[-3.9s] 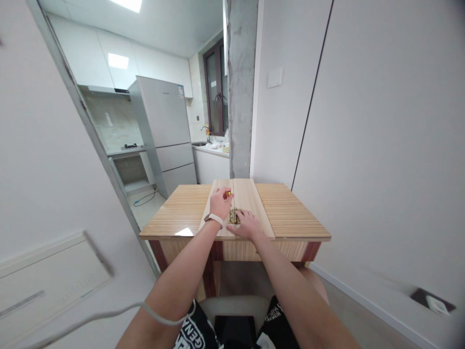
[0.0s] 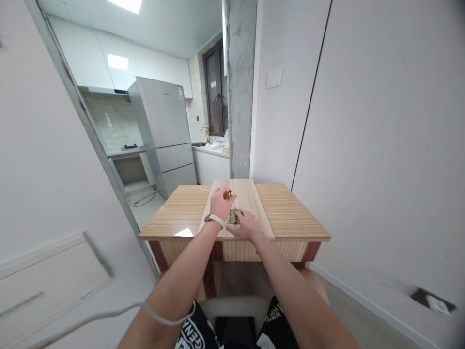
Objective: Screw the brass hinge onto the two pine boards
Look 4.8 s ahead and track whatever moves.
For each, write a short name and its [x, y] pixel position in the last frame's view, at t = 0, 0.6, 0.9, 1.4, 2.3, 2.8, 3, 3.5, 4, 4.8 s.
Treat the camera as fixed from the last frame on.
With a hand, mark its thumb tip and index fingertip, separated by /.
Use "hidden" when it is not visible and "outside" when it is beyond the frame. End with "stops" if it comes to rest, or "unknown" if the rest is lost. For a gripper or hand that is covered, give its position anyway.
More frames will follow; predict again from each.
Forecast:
yellow and black screwdriver: [229, 197] [228, 196] [228, 196] [228, 195] [258, 202] [257, 208] [258, 209] [260, 210] [258, 210] [258, 206]
small metal screw: hidden hidden hidden hidden [221, 208] [221, 209] [223, 211] [238, 211] hidden hidden
left hand: [234, 196]/[232, 193] [233, 195]/[231, 192] [232, 195]/[230, 192] [232, 193]/[231, 190] [220, 204]/[222, 200] [220, 210]/[223, 211] [220, 210]/[223, 211] [239, 213]/[240, 212] [240, 219]/[241, 219] [239, 220]/[241, 220]
right hand: [227, 227]/[235, 212] [228, 227]/[235, 212] [228, 227]/[235, 212] [228, 227]/[235, 212] [254, 187]/[253, 195] [254, 191]/[255, 202] [256, 192]/[257, 203] [259, 192]/[259, 203] [255, 194]/[255, 204] [252, 195]/[253, 205]

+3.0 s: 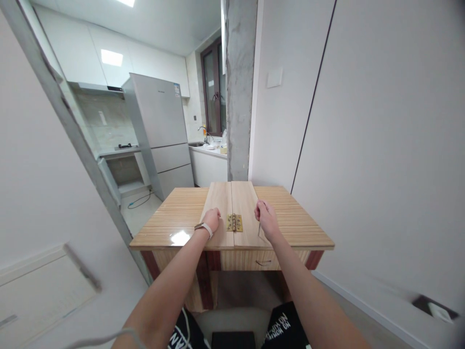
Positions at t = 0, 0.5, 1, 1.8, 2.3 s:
yellow and black screwdriver: [259, 218] [261, 218] [259, 219] [259, 214] [269, 243]
small metal screw: [221, 217] [237, 218] hidden hidden hidden
left hand: [218, 216]/[221, 217] [238, 220]/[239, 219] [239, 226]/[240, 227] stops
right hand: [257, 199]/[258, 211] [260, 199]/[260, 211] [256, 201]/[255, 212] [253, 202]/[253, 213] [253, 212]/[259, 221]

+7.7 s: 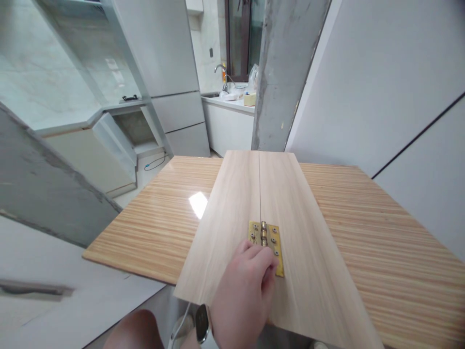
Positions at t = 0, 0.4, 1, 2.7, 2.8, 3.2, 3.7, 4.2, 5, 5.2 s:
yellow and black screwdriver: hidden hidden outside [318, 299] [305, 305] [309, 304] [304, 285] [300, 291] [295, 294] [291, 293]
left hand: [269, 268]/[280, 279] [266, 269]/[277, 281] [274, 276]/[283, 285] [272, 279]/[279, 277] [272, 279]/[280, 279] [274, 283]/[280, 285] [275, 280]/[282, 278] [277, 281]/[281, 279] [275, 275]/[281, 275] [276, 274]/[281, 273]

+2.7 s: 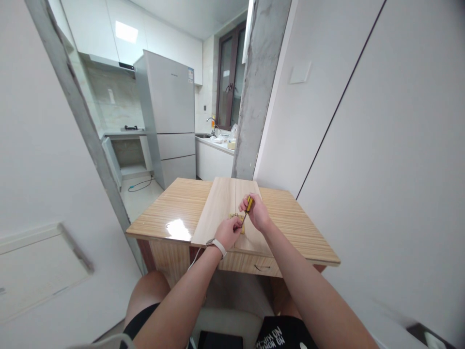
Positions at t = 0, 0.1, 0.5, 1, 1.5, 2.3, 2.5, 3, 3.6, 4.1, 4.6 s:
right hand: [250, 192]/[248, 205] [245, 193]/[243, 206] [247, 197]/[244, 200] [250, 201]/[243, 202] [241, 200]/[249, 201] [242, 201]/[243, 202] [236, 200]/[245, 198] [251, 202]/[245, 201] [242, 202]/[240, 199] [238, 200]/[245, 200] [251, 202]/[243, 201]

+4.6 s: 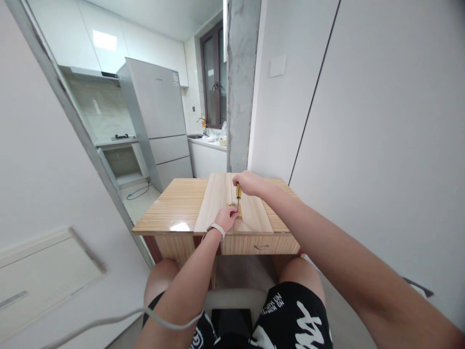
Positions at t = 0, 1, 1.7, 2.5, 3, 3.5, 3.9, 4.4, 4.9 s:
right hand: [243, 187]/[236, 188] [235, 187]/[232, 187] [234, 186]/[235, 189] [233, 186]/[240, 188] [239, 189]/[235, 190] [232, 188]/[239, 188] stops

